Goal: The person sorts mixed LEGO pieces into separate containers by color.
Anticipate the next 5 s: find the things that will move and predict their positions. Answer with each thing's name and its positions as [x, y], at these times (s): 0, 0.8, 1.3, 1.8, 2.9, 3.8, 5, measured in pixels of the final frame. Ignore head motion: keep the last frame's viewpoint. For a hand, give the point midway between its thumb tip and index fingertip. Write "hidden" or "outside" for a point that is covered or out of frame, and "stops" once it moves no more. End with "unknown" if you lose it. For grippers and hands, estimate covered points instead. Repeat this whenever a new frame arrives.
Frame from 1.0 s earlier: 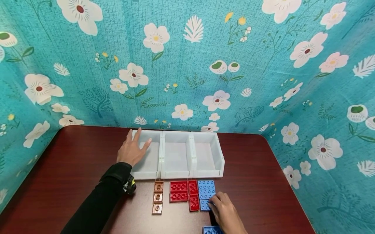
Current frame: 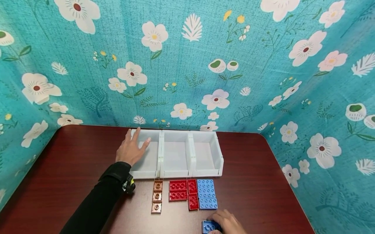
blue 2x4 brick: [205, 184] [205, 184] [205, 184] [205, 184] [205, 184] [213, 183] [213, 183]
blue 2x4 brick: [206, 193] [206, 193] [206, 193] [206, 193] [202, 194] [210, 193] [216, 192]
blue 2x4 brick: [208, 203] [208, 203] [208, 203] [208, 203] [202, 204] [210, 203] [219, 202]
blue 2x4 brick: [211, 227] [209, 219] [207, 217] [207, 215] [203, 215] [212, 213] [222, 212]
right hand: [206, 227] [207, 221] [204, 223] [200, 226] [202, 192] [210, 191] [190, 205]

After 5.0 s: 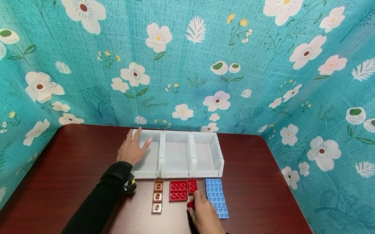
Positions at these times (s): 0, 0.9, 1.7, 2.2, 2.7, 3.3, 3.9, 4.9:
right hand: [190, 205] [194, 209] [193, 194] [192, 191] [189, 185] [190, 190] [190, 195] [185, 190]

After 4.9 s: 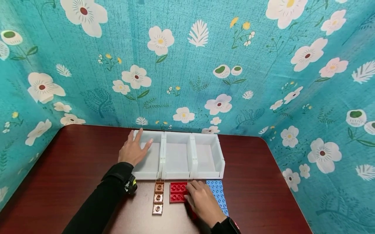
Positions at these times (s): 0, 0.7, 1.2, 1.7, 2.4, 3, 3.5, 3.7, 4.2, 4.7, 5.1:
red 2x4 brick: [179, 187] [176, 197] [176, 196] [175, 196] [175, 193] stops
red 2x4 brick: [178, 198] [178, 198] [178, 198] [178, 198] [178, 198] [178, 198] [170, 216] [170, 215] [171, 212] [170, 209] [171, 207]
right hand: [185, 194] [179, 200] [177, 196] [177, 195] [176, 195] [176, 196] [173, 213] [173, 213] [175, 211] [175, 214] [178, 210]

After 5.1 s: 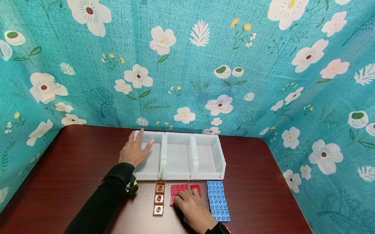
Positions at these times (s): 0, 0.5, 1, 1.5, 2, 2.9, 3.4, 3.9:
brown 2x2 brick: [159, 199] [159, 199] [159, 199] [159, 199] [159, 199] [159, 199] [146, 202] [144, 203]
right hand: [180, 206] [171, 202] [161, 191] [157, 191] [152, 192] [157, 190] [146, 205] [141, 204]

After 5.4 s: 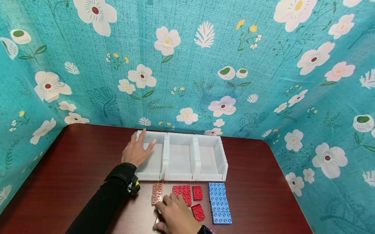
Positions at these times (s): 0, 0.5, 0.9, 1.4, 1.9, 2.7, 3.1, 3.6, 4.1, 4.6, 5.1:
blue 2x4 brick: [217, 187] [217, 187] [217, 187] [217, 187] [217, 187] [216, 187] [217, 179] [219, 158] [205, 164] stops
brown 2x2 brick: [158, 218] [157, 221] [155, 219] [155, 211] stops
right hand: [153, 218] [154, 223] [153, 221] [157, 212] [177, 196] [216, 187] [217, 180] [218, 160] [222, 161] [222, 174] [217, 189]

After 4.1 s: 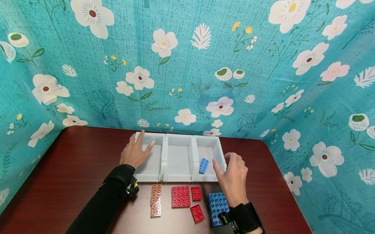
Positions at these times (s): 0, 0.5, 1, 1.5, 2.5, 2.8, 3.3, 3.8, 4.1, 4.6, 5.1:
blue 2x4 brick: [217, 197] [217, 197] [215, 197] [215, 194] [219, 154] [220, 152] [211, 152] stops
right hand: [220, 161] [221, 175] [216, 190] [215, 193] [219, 153] [219, 152] [220, 155] [220, 163] [211, 173] [185, 191] [176, 191]

